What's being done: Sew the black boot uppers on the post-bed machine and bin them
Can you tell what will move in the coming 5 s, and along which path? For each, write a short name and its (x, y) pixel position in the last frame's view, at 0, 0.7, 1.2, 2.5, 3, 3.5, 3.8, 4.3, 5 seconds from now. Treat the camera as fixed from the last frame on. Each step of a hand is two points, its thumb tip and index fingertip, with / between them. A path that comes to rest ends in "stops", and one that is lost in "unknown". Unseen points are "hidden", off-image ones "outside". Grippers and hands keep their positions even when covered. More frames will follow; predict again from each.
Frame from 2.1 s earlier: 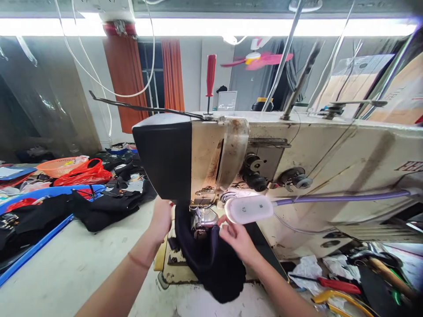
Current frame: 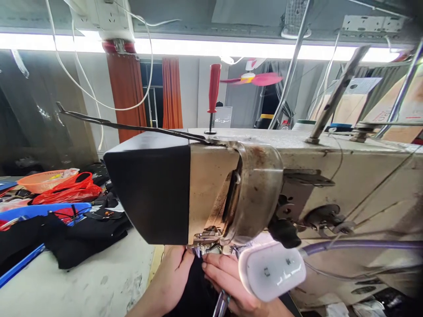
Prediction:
black boot upper: (197, 292) (196, 291) (194, 291) (189, 289) (193, 290) (191, 294) (191, 297) (196, 298) (184, 303)
metal thread snips: (221, 305) (221, 303) hidden outside outside outside (220, 304) (216, 289) (210, 270)
left hand: (192, 244)/(196, 251) (191, 243)/(197, 245) (191, 241)/(194, 240) (199, 272)/(185, 243) (202, 266)/(188, 238) (202, 268)/(189, 236) (201, 263)/(189, 231) (202, 263)/(192, 232) (195, 262)/(193, 233)
right hand: (215, 279)/(202, 266) (215, 278)/(202, 264) (260, 268)/(256, 255) (205, 308)/outside unknown

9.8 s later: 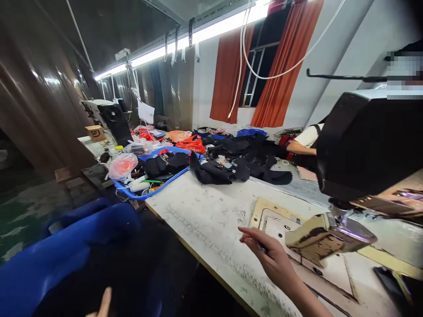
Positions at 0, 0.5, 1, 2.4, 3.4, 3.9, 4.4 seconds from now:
black boot upper with zipper: (213, 173) (222, 171) (232, 201) (256, 293) (262, 295) (353, 287) (363, 273)
metal thread snips: hidden hidden hidden (302, 305) (288, 264) outside hidden

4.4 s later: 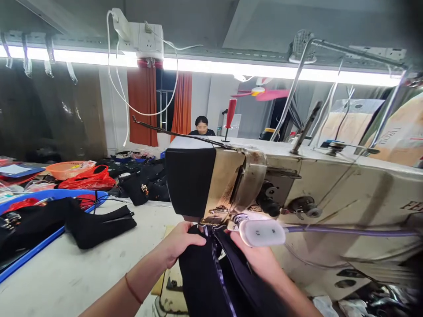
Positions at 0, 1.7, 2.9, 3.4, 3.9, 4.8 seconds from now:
black boot upper with zipper: (221, 277) (207, 251) (224, 308) outside outside outside
metal thread snips: hidden (222, 262) (221, 286) (221, 283) (221, 280) (220, 284)
left hand: (205, 245)/(208, 233) (207, 260)/(201, 240) (207, 261)/(205, 240) (207, 266)/(204, 240) (212, 277)/(206, 251) (211, 281)/(207, 255)
right hand: (227, 232)/(222, 226) (230, 245)/(220, 245) (219, 257)/(210, 258) (226, 244)/(223, 251) (224, 285)/(224, 286) (219, 284)/(222, 295)

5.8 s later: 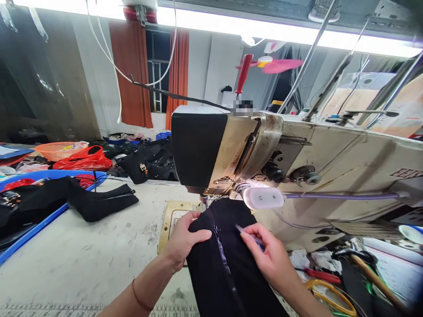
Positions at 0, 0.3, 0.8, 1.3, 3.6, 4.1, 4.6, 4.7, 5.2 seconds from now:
black boot upper with zipper: (228, 260) (220, 251) (214, 234) (212, 229) (225, 229) (220, 232) (217, 228) stops
metal thread snips: (247, 234) (223, 241) (226, 219) (225, 216) hidden hidden (233, 220) stops
left hand: (213, 234)/(208, 217) (212, 222)/(204, 209) (209, 205)/(210, 196) (209, 202)/(210, 197) (214, 228)/(218, 232) (216, 223)/(218, 222) (211, 220)/(217, 218) (209, 219)/(216, 216) (206, 213)/(213, 212)
right hand: (240, 231)/(242, 236) (230, 243)/(214, 228) (227, 221)/(214, 208) (222, 216)/(213, 205) unknown

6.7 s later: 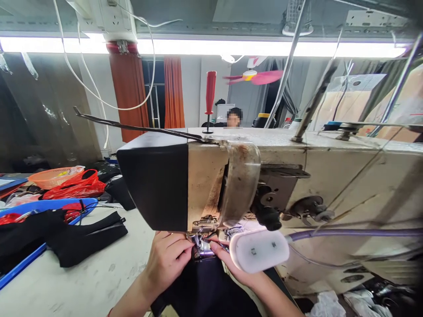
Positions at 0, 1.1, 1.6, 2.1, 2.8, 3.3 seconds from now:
black boot upper with zipper: (206, 287) (219, 311) (215, 305) (213, 300) (193, 293) (193, 287)
right hand: (210, 243)/(204, 243) (223, 237)/(220, 237) (219, 234)/(221, 227) (219, 255)/(221, 256) (222, 264)/(208, 256) (214, 263)/(203, 259)

